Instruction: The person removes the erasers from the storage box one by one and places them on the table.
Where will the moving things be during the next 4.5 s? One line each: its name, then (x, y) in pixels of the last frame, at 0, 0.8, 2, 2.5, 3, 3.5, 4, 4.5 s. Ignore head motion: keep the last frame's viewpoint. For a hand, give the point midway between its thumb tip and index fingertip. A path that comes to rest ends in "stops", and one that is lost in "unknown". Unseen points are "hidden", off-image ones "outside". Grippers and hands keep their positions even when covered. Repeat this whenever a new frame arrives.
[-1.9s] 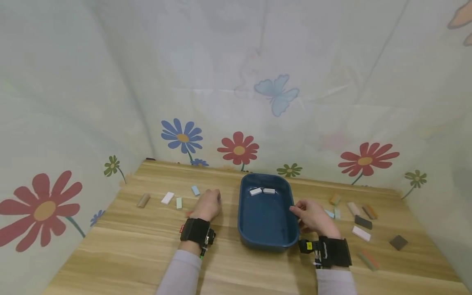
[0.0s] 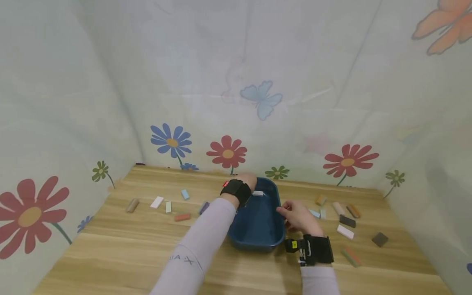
left hand: (254, 188) (256, 194) (197, 201) (143, 202) (149, 210) (160, 213) (165, 204) (193, 193)

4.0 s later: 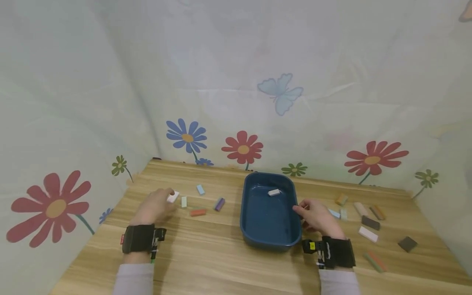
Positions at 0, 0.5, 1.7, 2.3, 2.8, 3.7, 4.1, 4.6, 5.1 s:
small white eraser: (274, 193) (274, 193) hidden hidden hidden hidden hidden (245, 192) (210, 217)
left hand: (181, 199) (208, 190) (279, 193) (282, 192) (284, 191) (283, 186) (276, 178) (249, 191) (220, 216)

